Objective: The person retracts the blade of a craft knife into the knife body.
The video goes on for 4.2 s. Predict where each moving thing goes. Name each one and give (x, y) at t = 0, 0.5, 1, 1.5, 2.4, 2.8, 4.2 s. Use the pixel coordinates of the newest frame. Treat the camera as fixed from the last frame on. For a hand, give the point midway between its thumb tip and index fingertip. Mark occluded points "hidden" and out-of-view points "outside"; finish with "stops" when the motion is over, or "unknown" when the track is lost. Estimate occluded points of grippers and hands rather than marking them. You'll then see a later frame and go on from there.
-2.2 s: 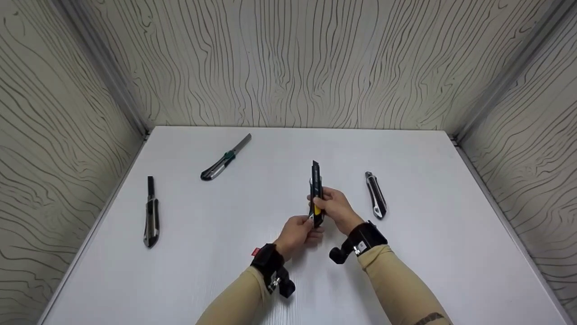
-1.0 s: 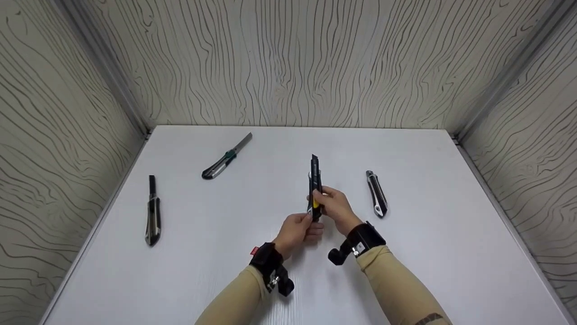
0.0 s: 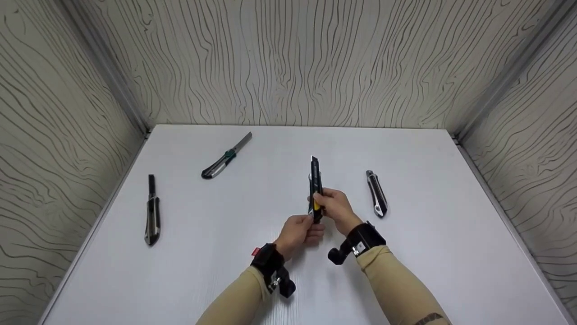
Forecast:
black craft knife with yellow slider: (316, 190) (315, 191) (316, 191) (314, 191) (315, 191) (314, 191) (332, 189)
left hand: (323, 227) (321, 226) (322, 226) (321, 226) (321, 225) (321, 226) (337, 228)
right hand: (320, 201) (320, 202) (320, 203) (320, 203) (320, 204) (319, 204) (337, 204)

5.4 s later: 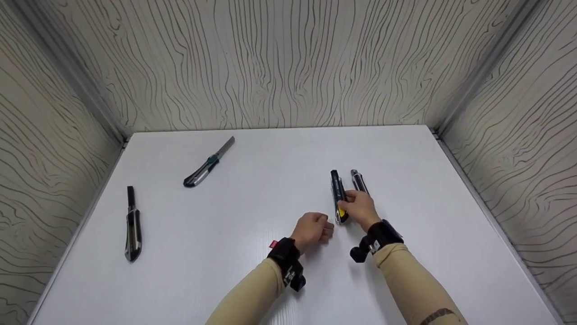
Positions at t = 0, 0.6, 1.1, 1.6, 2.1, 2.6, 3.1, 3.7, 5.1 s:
left hand: (335, 227) (326, 228) (321, 228) (316, 225) (295, 218) (260, 210) (226, 201) (197, 196) (213, 194)
right hand: (348, 205) (348, 203) (349, 208) (353, 205) (334, 199) (302, 207) (275, 209) (272, 211) (278, 213)

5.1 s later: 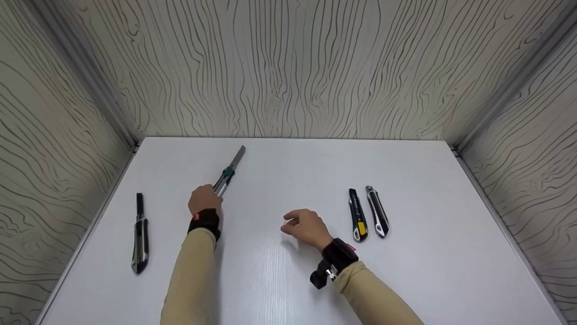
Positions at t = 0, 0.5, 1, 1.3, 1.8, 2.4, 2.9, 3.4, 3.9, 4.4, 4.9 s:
silver and green craft knife: (226, 176) (233, 178) (268, 185) (292, 193) (318, 202) (321, 209) (322, 212) (316, 212) stops
left hand: (223, 205) (226, 206) (259, 215) (282, 223) (309, 234) (319, 241) (321, 243) (321, 250) stops
right hand: (290, 230) (293, 229) (308, 223) (320, 219) (328, 212) (328, 211) (328, 211) (321, 206) stops

